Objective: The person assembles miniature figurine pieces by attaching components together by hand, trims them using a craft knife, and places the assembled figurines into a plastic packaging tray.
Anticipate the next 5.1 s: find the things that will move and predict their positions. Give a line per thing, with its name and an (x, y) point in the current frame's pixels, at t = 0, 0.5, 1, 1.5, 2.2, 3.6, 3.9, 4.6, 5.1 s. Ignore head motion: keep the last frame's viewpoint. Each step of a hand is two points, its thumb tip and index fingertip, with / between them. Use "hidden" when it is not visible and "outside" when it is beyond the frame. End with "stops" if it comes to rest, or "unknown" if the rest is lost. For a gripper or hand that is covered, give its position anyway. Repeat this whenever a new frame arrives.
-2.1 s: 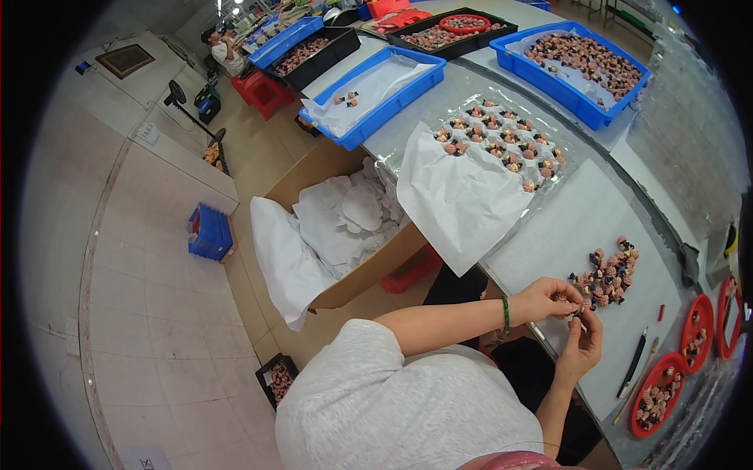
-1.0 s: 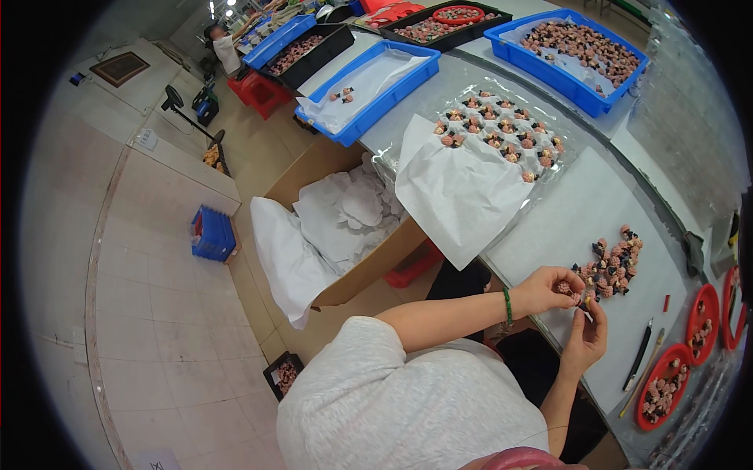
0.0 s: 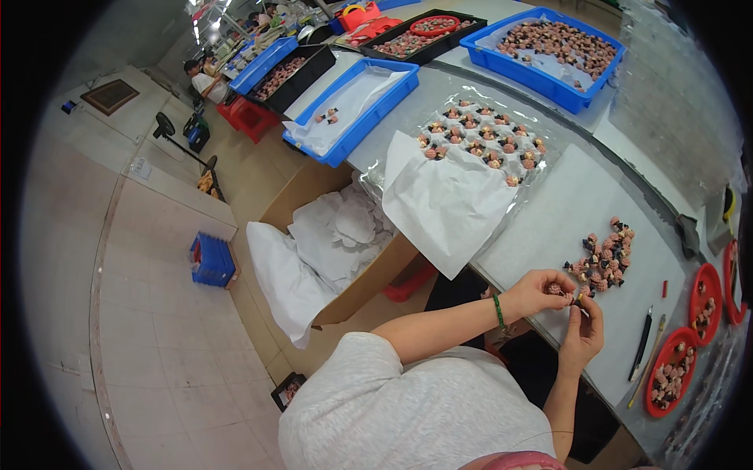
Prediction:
small yellow block: (580, 297) (600, 288) (588, 289) (580, 290) (575, 298) hidden hidden hidden hidden
pink-haired miniature figurine: (572, 298) (569, 280) (581, 284) (560, 270) hidden (457, 164) stops
left hand: (566, 302)/(573, 290) (571, 276)/(578, 263) (574, 280)/(583, 264) (561, 282)/(567, 257) (485, 173)/(463, 144) (494, 342)/(507, 338) (545, 322)/(566, 313) (544, 295)/(558, 267) (553, 290)/(566, 266)
right hand: (575, 309)/(584, 298) (592, 299)/(604, 287) (583, 300)/(595, 287) (582, 299)/(583, 287) (575, 304)/(577, 294) (513, 331)/(515, 324) (505, 342)/(513, 329) (507, 339)/(509, 326) (530, 330)/(532, 317)

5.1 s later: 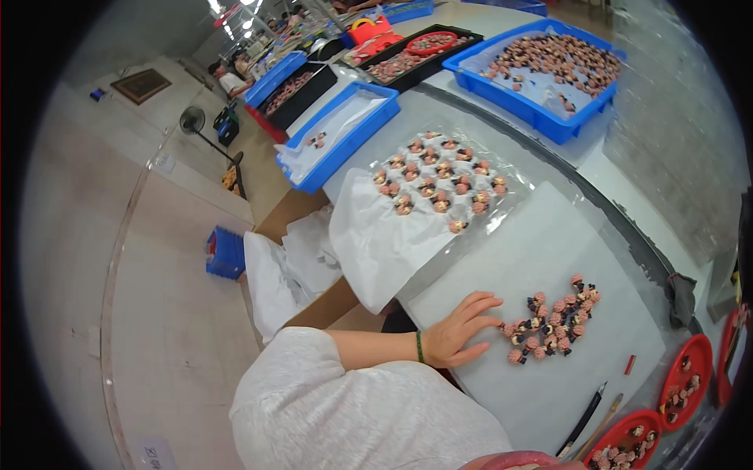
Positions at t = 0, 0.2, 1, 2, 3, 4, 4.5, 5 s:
small yellow block: hidden hidden (421, 399) (261, 343) (289, 341) (306, 337) (306, 340) (322, 331)
left hand: (484, 344)/(500, 323) (491, 342)/(503, 319) (499, 342)/(506, 324) (532, 443)/(561, 418) (522, 449)/(556, 421) (523, 449)/(555, 424) (521, 450)/(555, 422) (513, 453)/(547, 429)
right hand: (501, 366)/(506, 353) (501, 371)/(507, 358) (417, 409)/(425, 388) (298, 373)/(281, 312) (321, 377)/(307, 312) (331, 366)/(319, 310) (322, 365)/(314, 313) (318, 361)/(318, 312)

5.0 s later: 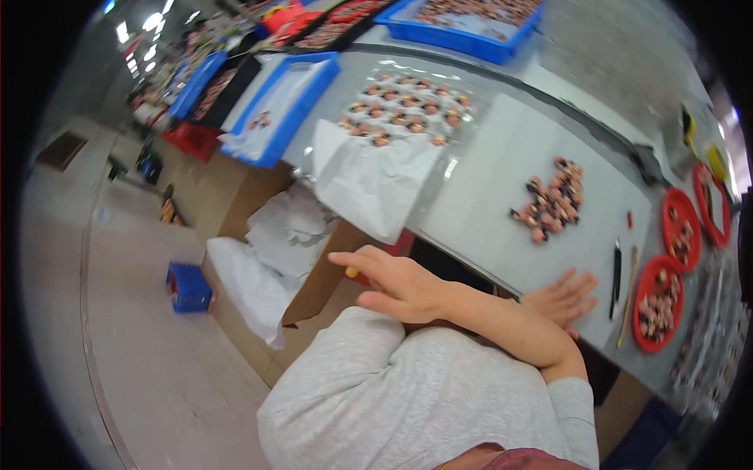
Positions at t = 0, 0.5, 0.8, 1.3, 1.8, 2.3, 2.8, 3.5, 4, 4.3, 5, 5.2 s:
small yellow block: (352, 271) hidden hidden hidden hidden hidden hidden (567, 263) (555, 263) (547, 263) (556, 260) (551, 258)
pile of pink and black figurines: (553, 201) (553, 201) (552, 206) (562, 217) stops
pink-haired miniature figurine: hidden hidden hidden (594, 184) (594, 184) (586, 180) (563, 226) (547, 225) (544, 233) (544, 236) (543, 242) (545, 236)
pink-haired miniature figurine: hidden hidden hidden (565, 252) (565, 252) (565, 252) (565, 252) (565, 252) (565, 254) (550, 253) (547, 256) (550, 263)
left hand: (573, 337)/(593, 299) (547, 258)/(552, 198) (548, 246)/(534, 178) (551, 252)/(545, 189) (548, 231)/(533, 183) (527, 204)/(525, 183) (545, 233)/(551, 222) (526, 224)/(535, 219) (546, 246)/(552, 240) (546, 243)/(554, 241) (540, 248)/(552, 232) (538, 241)/(551, 223)
right hand: (361, 307)/(338, 254) (574, 170)/(577, 150) (545, 177)/(548, 165) (580, 220)/(593, 192) (590, 215)/(602, 196) (577, 179)/(578, 168) (553, 249)/(556, 233) (559, 267)/(573, 257) (558, 257)/(566, 252) (557, 259)/(555, 254) (543, 270)/(562, 254) (551, 269)/(561, 256)

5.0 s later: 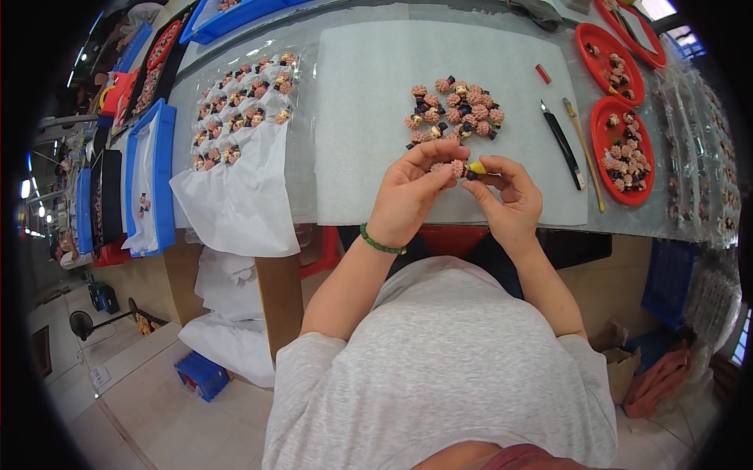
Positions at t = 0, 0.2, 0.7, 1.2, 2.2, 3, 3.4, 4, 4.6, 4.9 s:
small yellow block: (476, 168) (470, 169) (453, 170) (436, 173) (411, 132) (446, 149) (444, 149) (436, 168) (433, 175) (434, 176)
pink-haired miniature figurine: (439, 170) (438, 161) (316, 148) (239, 148) (249, 152) stops
pink-haired miniature figurine: hidden hidden hidden hidden hidden (433, 157) (432, 158) (260, 107) (263, 96) (277, 94)
left hand: (448, 168)/(454, 142) (442, 162)/(447, 133) (454, 184)/(444, 140) (257, 141)/(237, 124) (346, 153)/(340, 126) (420, 162)/(424, 142) (421, 165)/(424, 147) (267, 114)/(261, 101) (266, 96)/(267, 86) (284, 103)/(285, 98)
right hand: (468, 186)/(480, 158) (476, 182)/(480, 162) (459, 173)/(461, 159) (448, 166)/(438, 163) (435, 146)/(413, 136) (443, 170)/(451, 137) (440, 171)/(451, 138) (439, 187)/(440, 163) (438, 187)/(436, 171) (440, 187)/(437, 171)

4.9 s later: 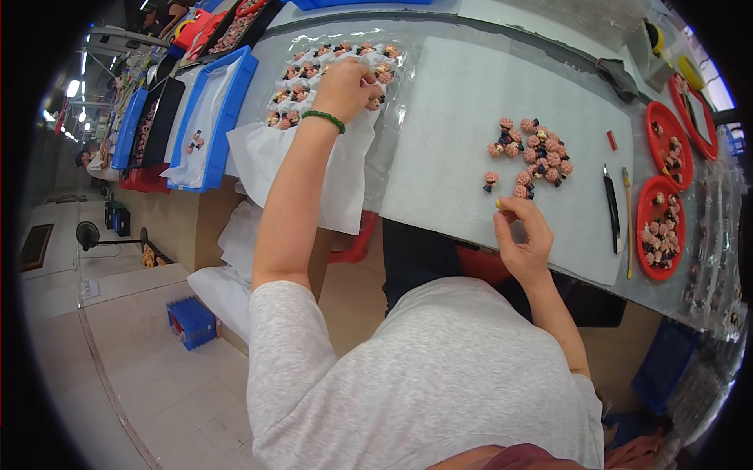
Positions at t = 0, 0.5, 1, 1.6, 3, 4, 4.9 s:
small yellow block: (499, 203) hidden hidden (520, 202) (524, 199) hidden hidden
pink-haired miniature figurine: (489, 181) (489, 181) (494, 193) (509, 196) (491, 192) (487, 203) hidden
pink-haired miniature figurine: hidden hidden hidden (525, 179) (512, 201) (500, 202) hidden
left hand: (375, 91)/(377, 87) (386, 93)/(384, 78) (495, 186)/(498, 173) (497, 190)/(499, 182) (503, 199)/(511, 185) (495, 211)/(502, 182) (398, 145)/(361, 108)
right hand: (501, 215)/(504, 200) (499, 200)/(507, 181) (494, 203)/(505, 178) (509, 211)/(527, 192) (514, 213)/(531, 193) (513, 199)/(509, 193) (485, 208)/(484, 201)

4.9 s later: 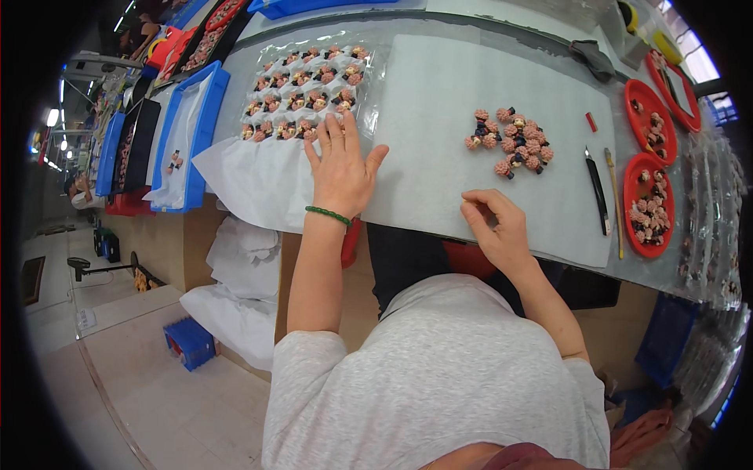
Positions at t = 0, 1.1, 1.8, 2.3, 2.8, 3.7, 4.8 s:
small yellow block: hidden hidden (512, 188) hidden hidden hidden (490, 201)
pink-haired miniature figurine: (504, 169) (499, 182) (497, 185) (458, 183) (465, 182) (477, 181) (250, 154)
pink-haired miniature figurine: hidden hidden (509, 172) (505, 179) (501, 186) (497, 205) hidden
left hand: (382, 149)/(343, 115) (489, 180)/(494, 171) (483, 182)/(494, 171) (458, 161)/(469, 158) (492, 185)/(501, 178) (481, 185)/(483, 166) (255, 156)/(244, 142)
right hand: (473, 206)/(470, 199) (499, 190)/(503, 177) (498, 201)/(515, 181) (513, 175)/(506, 158) (506, 200)/(512, 181) (506, 199)/(507, 190) (501, 194)/(492, 195)

